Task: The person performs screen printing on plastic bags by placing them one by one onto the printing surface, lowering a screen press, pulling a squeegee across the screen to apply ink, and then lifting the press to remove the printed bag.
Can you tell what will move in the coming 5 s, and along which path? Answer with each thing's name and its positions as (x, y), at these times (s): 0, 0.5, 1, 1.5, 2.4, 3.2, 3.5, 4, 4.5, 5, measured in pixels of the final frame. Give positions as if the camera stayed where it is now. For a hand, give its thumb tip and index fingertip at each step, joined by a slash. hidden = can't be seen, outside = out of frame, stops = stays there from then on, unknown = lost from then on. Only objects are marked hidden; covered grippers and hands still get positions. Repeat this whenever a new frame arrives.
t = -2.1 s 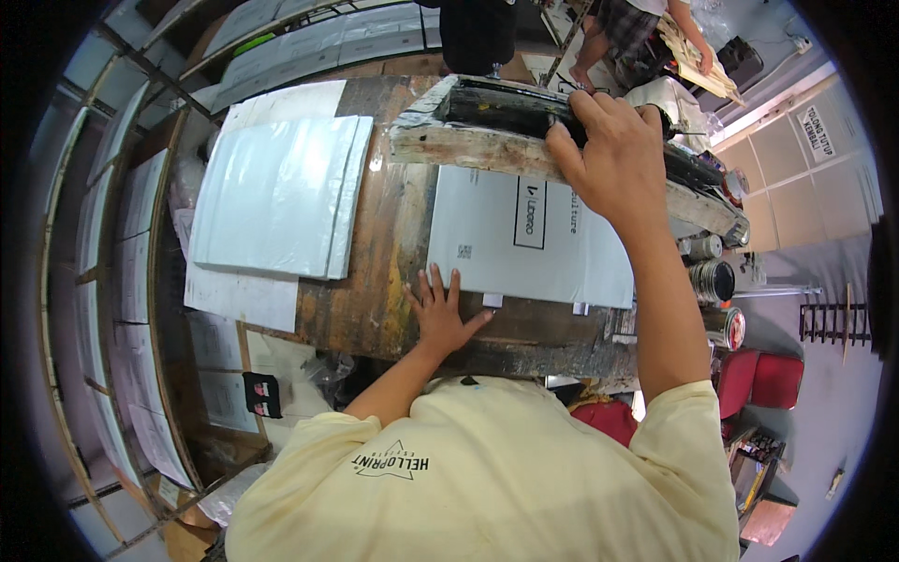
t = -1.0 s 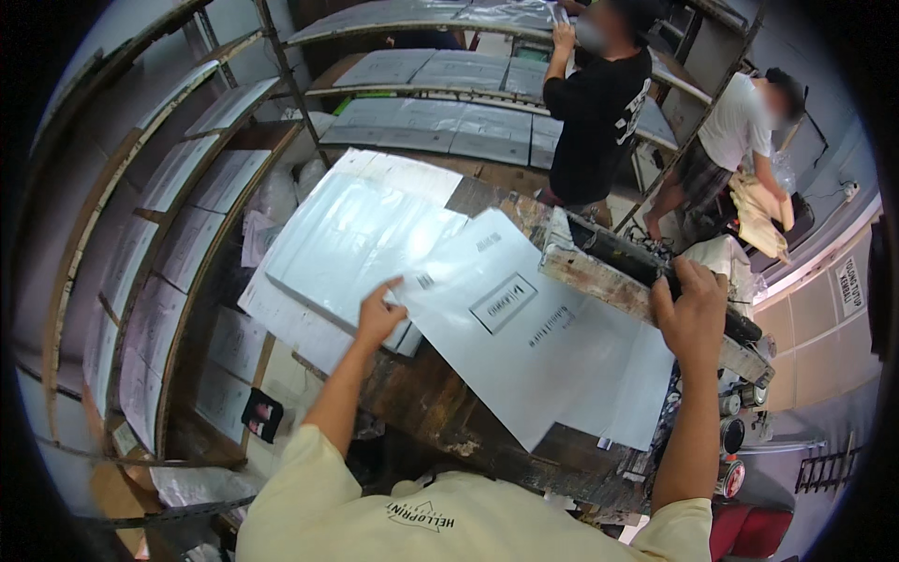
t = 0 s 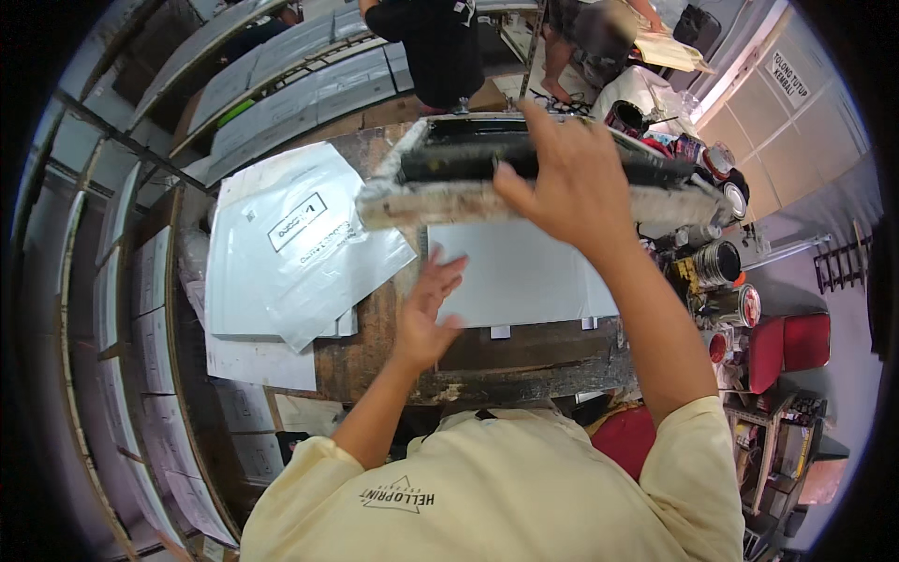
wooden screen printing frame: (541, 180) (518, 228) (513, 233) (508, 234) (523, 170) (495, 124) (503, 154) (494, 160) (486, 148) (517, 228)
ink-stained black squeegee: (548, 163) (532, 315) (513, 202) (511, 184) (539, 140) (516, 88) (533, 114) (520, 131) (517, 132) (533, 296)
white plastic bag: (517, 274) (517, 274) (517, 274) (517, 274) (517, 274) (498, 231) (459, 270) (366, 279) (300, 267) (300, 267)
left hand: (465, 318)/(453, 261) (393, 329)/(448, 332) (398, 341)/(442, 344) (395, 348)/(437, 342) (497, 354)/(456, 316) (427, 314)/(421, 292) (371, 328)/(365, 305) (260, 301)/(249, 276) (367, 254)/(358, 235) (372, 324)/(430, 323)
right hand: (496, 169)/(517, 105) (510, 333)/(516, 315) (497, 212)/(499, 197) (496, 191)/(502, 178) (507, 152)/(530, 134) (495, 93)/(527, 85) (507, 109)/(525, 87) (513, 135)/(532, 112) (534, 143)/(542, 104) (515, 304)/(522, 286)

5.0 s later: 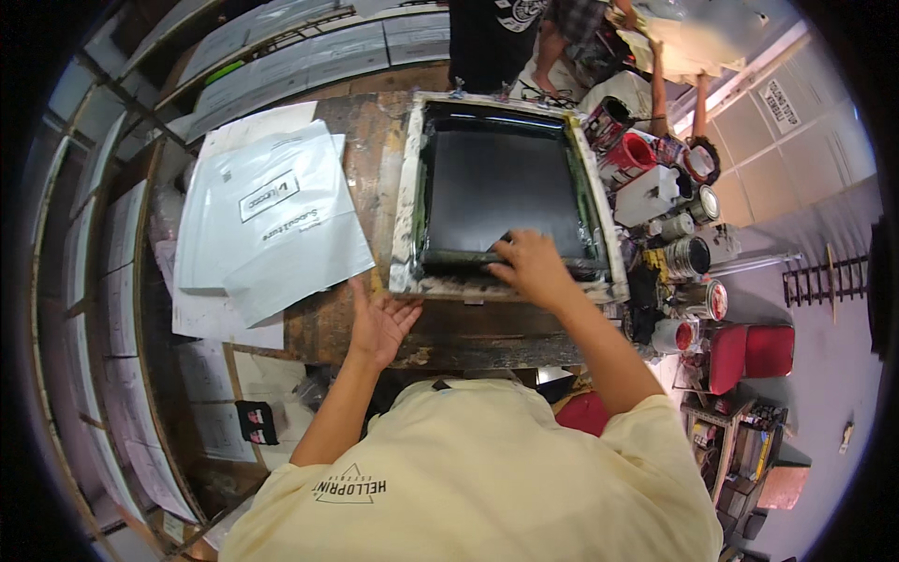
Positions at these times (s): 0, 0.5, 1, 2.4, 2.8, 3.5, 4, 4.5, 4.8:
wooden screen printing frame: (503, 200) (496, 212) (492, 209) (524, 120) (519, 95) (490, 119) (502, 124) (518, 147) (536, 147)
ink-stained black squeegee: (511, 266) (498, 255) (496, 132) (554, 95) (553, 68) (544, 92) (541, 101) (549, 121) (558, 124)
white plastic bag: (499, 223) (499, 223) (499, 223) (499, 223) (513, 205) (359, 258) (296, 230) stops
left hand: (351, 278)/(405, 285) (361, 296)/(403, 308) (364, 306)/(399, 305) (465, 321)/(424, 286) (448, 228)/(439, 217) (249, 238)/(243, 213) (282, 214)/(264, 181) (500, 338)/(489, 283) (506, 313)/(480, 263)
right hand: (493, 272)/(501, 255) (479, 270)/(481, 244) (474, 133)/(481, 128) (524, 92)/(545, 82) (527, 67)/(548, 62) (545, 94)/(560, 80) (548, 102)/(557, 83) (526, 120)/(551, 99) (511, 121)/(541, 98)

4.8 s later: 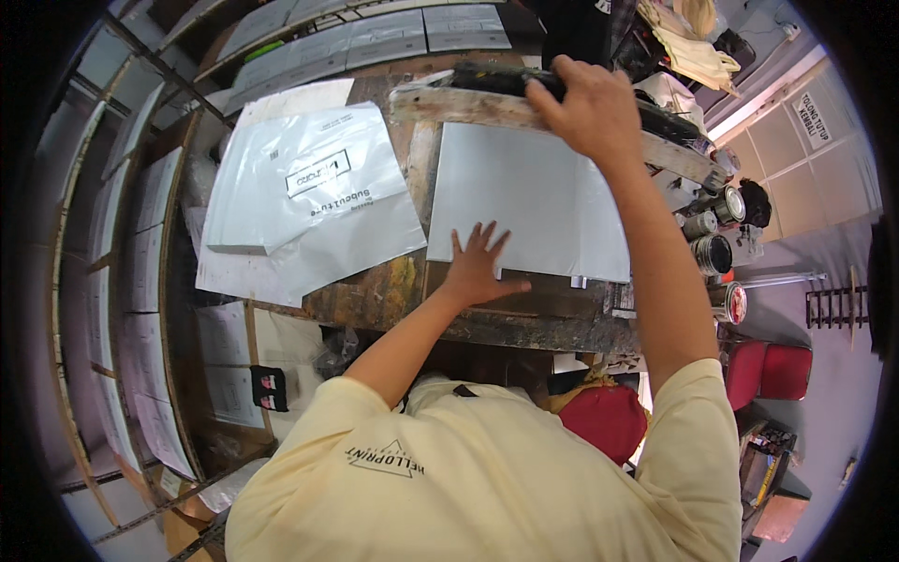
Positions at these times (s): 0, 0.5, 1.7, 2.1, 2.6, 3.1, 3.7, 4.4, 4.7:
wooden screen printing frame: (555, 112) (534, 173) (526, 183) (521, 177) (553, 110) (546, 74) (547, 77) (511, 77) (535, 84)
ink-stained black squeegee: (576, 93) (540, 226) (527, 116) (527, 202) (579, 89) (574, 51) (574, 56) (542, 53) (564, 58)
white plastic bag: (528, 204) (528, 204) (528, 204) (528, 204) (528, 204) (528, 204) (499, 182) (315, 201) (320, 185)
left hand: (523, 284)/(502, 233) (362, 227)/(415, 236) (403, 275)/(434, 286) (394, 264)/(429, 273) (407, 181)/(436, 154) (484, 291)/(450, 253) (390, 208)/(385, 188) (229, 204)/(215, 191) (508, 289)/(506, 255)
right hand: (531, 86)/(561, 69) (514, 225)/(523, 208) (512, 116)/(520, 110) (511, 206)/(522, 192) (542, 88)/(563, 83) (543, 45)/(568, 48) (543, 55)/(563, 53) (568, 59)/(578, 42) (553, 54)/(569, 35)

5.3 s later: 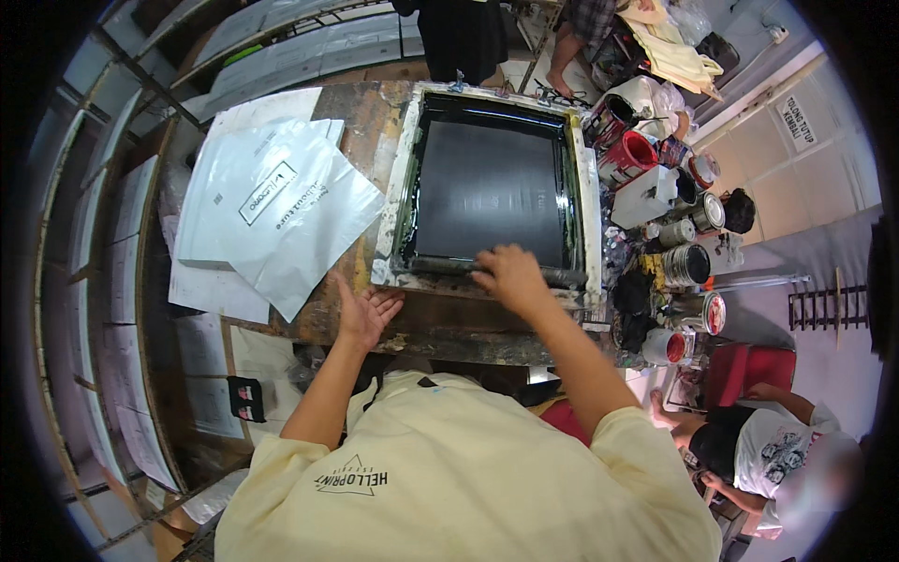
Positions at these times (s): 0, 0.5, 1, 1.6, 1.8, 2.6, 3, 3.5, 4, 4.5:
wooden screen printing frame: (492, 194) (487, 201) (485, 192) (498, 179) (509, 143) (522, 98) (516, 100) (497, 87) (472, 80) (502, 91)
ink-stained black squeegee: (499, 271) (484, 211) (491, 130) (501, 243) (532, 124) (537, 69) (537, 69) (528, 62) (512, 49) (532, 64)
white plastic bag: (486, 217) (486, 217) (486, 217) (486, 217) (486, 217) (486, 217) (494, 212) (434, 209) (277, 249) (276, 204)
left hand: (330, 270)/(383, 278) (346, 285)/(391, 300) (347, 282)/(390, 297) (317, 252)/(370, 260) (325, 209)/(376, 190) (448, 300)/(408, 262) (450, 234)/(434, 218) (309, 230)/(305, 210) (182, 220)/(179, 198) (352, 196)/(356, 169)
right hand: (475, 275)/(482, 261) (466, 223)/(466, 200) (474, 133)/(482, 126) (470, 245)/(487, 227) (482, 121)/(505, 105) (483, 61)/(514, 54) (487, 65)/(515, 52) (492, 58)/(519, 54) (513, 52)/(528, 39) (492, 58)/(520, 31)

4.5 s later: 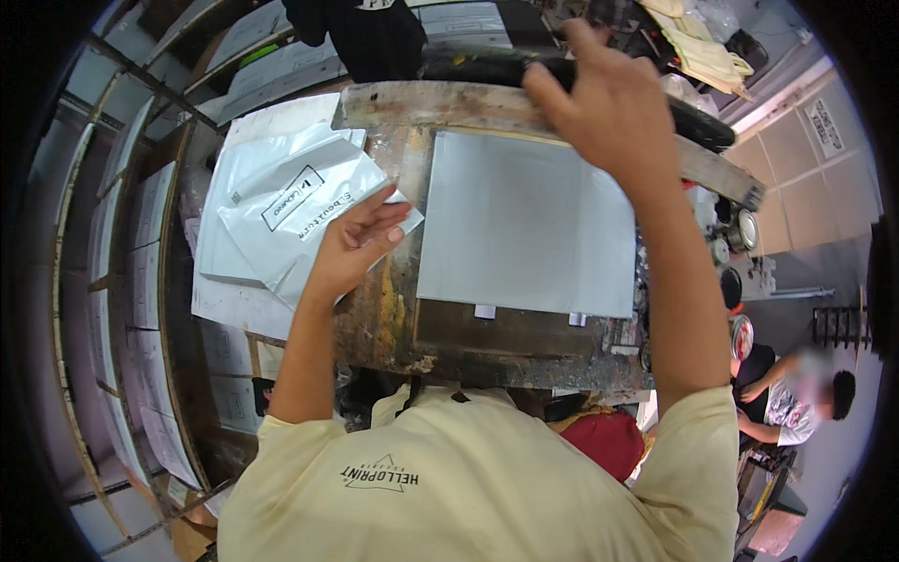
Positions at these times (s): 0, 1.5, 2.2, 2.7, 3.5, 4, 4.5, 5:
wooden screen printing frame: (548, 115) (518, 213) (527, 209) (530, 110) (562, 105) (490, 89) (537, 89) (543, 209)
ink-stained black squeegee: (583, 84) (533, 130) (536, 277) (573, 71) (589, 71) (550, 52) (572, 52) (543, 276)
white plastic bag: (527, 225) (527, 225) (527, 225) (527, 225) (510, 226) (337, 226) (296, 231) (296, 231)
left hand: (379, 226)/(383, 189) (380, 308)/(424, 323) (347, 284)/(417, 283) (482, 333)/(445, 287) (388, 260)/(381, 238) (238, 268)/(228, 246) (304, 235)/(295, 220) (333, 270)/(402, 268)
right hand: (538, 77)/(568, 43) (510, 129)/(519, 119) (506, 274)/(525, 257) (546, 69)/(571, 72) (534, 56)/(563, 51) (563, 48)/(586, 32) (549, 43)/(576, 50) (506, 278)/(521, 251)

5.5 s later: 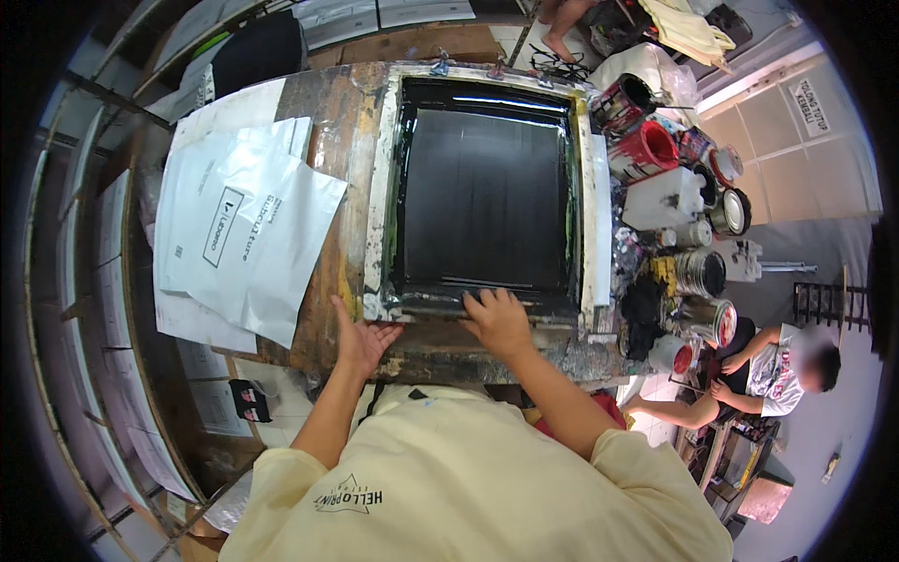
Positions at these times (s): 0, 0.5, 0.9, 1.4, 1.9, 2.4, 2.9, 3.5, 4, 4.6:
wooden screen printing frame: (486, 200) (484, 199) (490, 203) (498, 201) (543, 149) (535, 101) (535, 108) (441, 73) (418, 78) (494, 210)
ink-stained black squeegee: (485, 302) (485, 147) (497, 103) (500, 247) (570, 121) (569, 52) (562, 63) (517, 32) (517, 16) (507, 267)
white plastic bag: (494, 217) (494, 217) (494, 217) (494, 217) (494, 217) (494, 217) (500, 210) (332, 237) (247, 222) (247, 222)
left hand: (329, 298)/(383, 306) (329, 303)/(384, 315) (328, 306)/(381, 314) (318, 303)/(370, 302) (324, 270)/(358, 221) (443, 330)/(403, 287) (413, 254)/(408, 234) (213, 254)/(207, 230) (340, 246)/(336, 219) (272, 310)/(359, 278)
right hand: (465, 323)/(467, 296) (467, 160)/(469, 138) (472, 105)/(482, 98) (459, 255)/(473, 237) (485, 105)/(524, 95) (488, 29)/(529, 25) (484, 47)/(528, 45) (527, 31)/(558, 19) (506, 12)/(546, 4) (471, 266)/(488, 235)

